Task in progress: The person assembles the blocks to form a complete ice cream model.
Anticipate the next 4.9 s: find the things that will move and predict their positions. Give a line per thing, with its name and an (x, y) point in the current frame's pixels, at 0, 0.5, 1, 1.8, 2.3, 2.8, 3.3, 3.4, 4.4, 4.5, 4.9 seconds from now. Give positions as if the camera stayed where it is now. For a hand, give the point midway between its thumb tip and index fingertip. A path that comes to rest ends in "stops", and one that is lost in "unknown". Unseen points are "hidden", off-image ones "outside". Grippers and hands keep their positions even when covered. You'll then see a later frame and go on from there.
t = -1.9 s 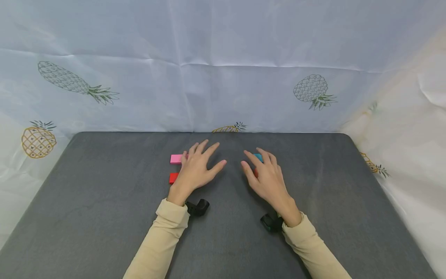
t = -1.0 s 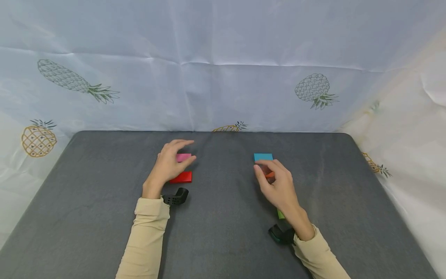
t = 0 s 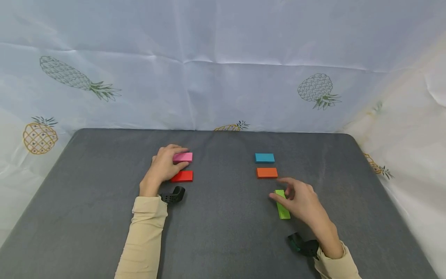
pink block: (183, 157) (183, 156) (183, 156) (183, 156) (187, 154) (200, 156) (207, 157) (210, 159) (226, 167) (227, 168) (228, 170)
lime green block: (282, 205) (282, 203) (282, 203) (279, 201) (270, 201) (250, 197) (240, 197) (239, 196) (234, 198) stops
left hand: (185, 157) (181, 157) (181, 157) (181, 156) (186, 156) (200, 158) (208, 160) (211, 161) (227, 169) (227, 170) (230, 174)
right hand: (275, 192) (281, 200) (281, 200) (278, 198) (268, 198) (249, 194) (239, 193) (238, 193) (232, 195) stops

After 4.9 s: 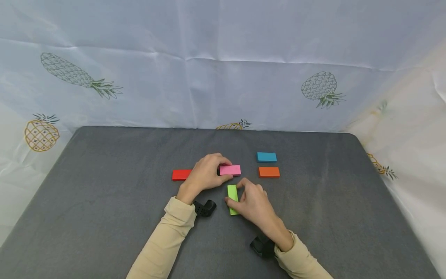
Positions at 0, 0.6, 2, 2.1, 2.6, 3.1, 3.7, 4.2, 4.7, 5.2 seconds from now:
pink block: (230, 170) (230, 174) (231, 178) (231, 179) stops
left hand: (231, 173) (231, 177) (229, 180) (229, 180) (229, 182) (229, 182) (229, 182) (229, 182) (229, 181) (213, 170)
right hand: (231, 196) (229, 199) (228, 198) (228, 199) (228, 199) (228, 200) (235, 180) (233, 185) stops

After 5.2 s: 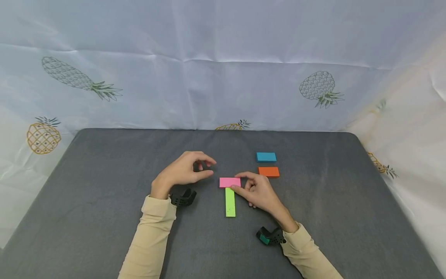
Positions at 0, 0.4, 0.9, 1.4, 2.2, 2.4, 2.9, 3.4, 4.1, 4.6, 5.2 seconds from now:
red block: (182, 175) (182, 175) (182, 175) (182, 175) (183, 175) (185, 173) (196, 169) (201, 169) (205, 171) (210, 171) (211, 172)
left hand: (212, 171) (197, 168) (187, 170) (183, 177) (181, 179) (182, 177) (195, 172) (200, 172) (205, 174) (209, 175) (211, 175)

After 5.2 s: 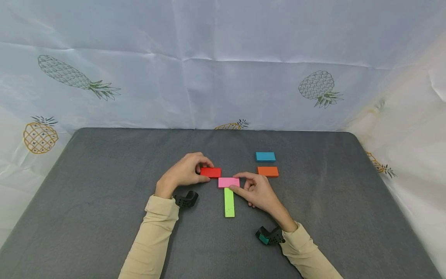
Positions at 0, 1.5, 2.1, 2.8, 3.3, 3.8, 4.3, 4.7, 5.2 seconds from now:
red block: (210, 172) (217, 172) (218, 172) (218, 172) (219, 173) (222, 173) stops

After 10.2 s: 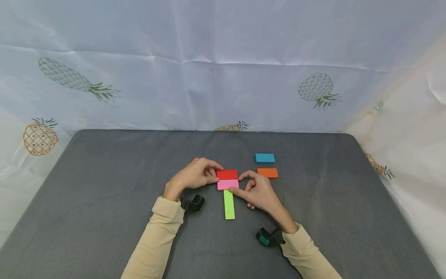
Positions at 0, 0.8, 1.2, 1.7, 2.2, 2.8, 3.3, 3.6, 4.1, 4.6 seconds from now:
orange block: (268, 173) (268, 173) (268, 173) (268, 173) (268, 173) (268, 173) (267, 173) (266, 170) (260, 162) (249, 160)
right hand: (234, 188) (241, 181) (263, 167) (273, 164) (272, 168) (270, 176) (271, 176) (271, 174) (263, 165) (251, 163)

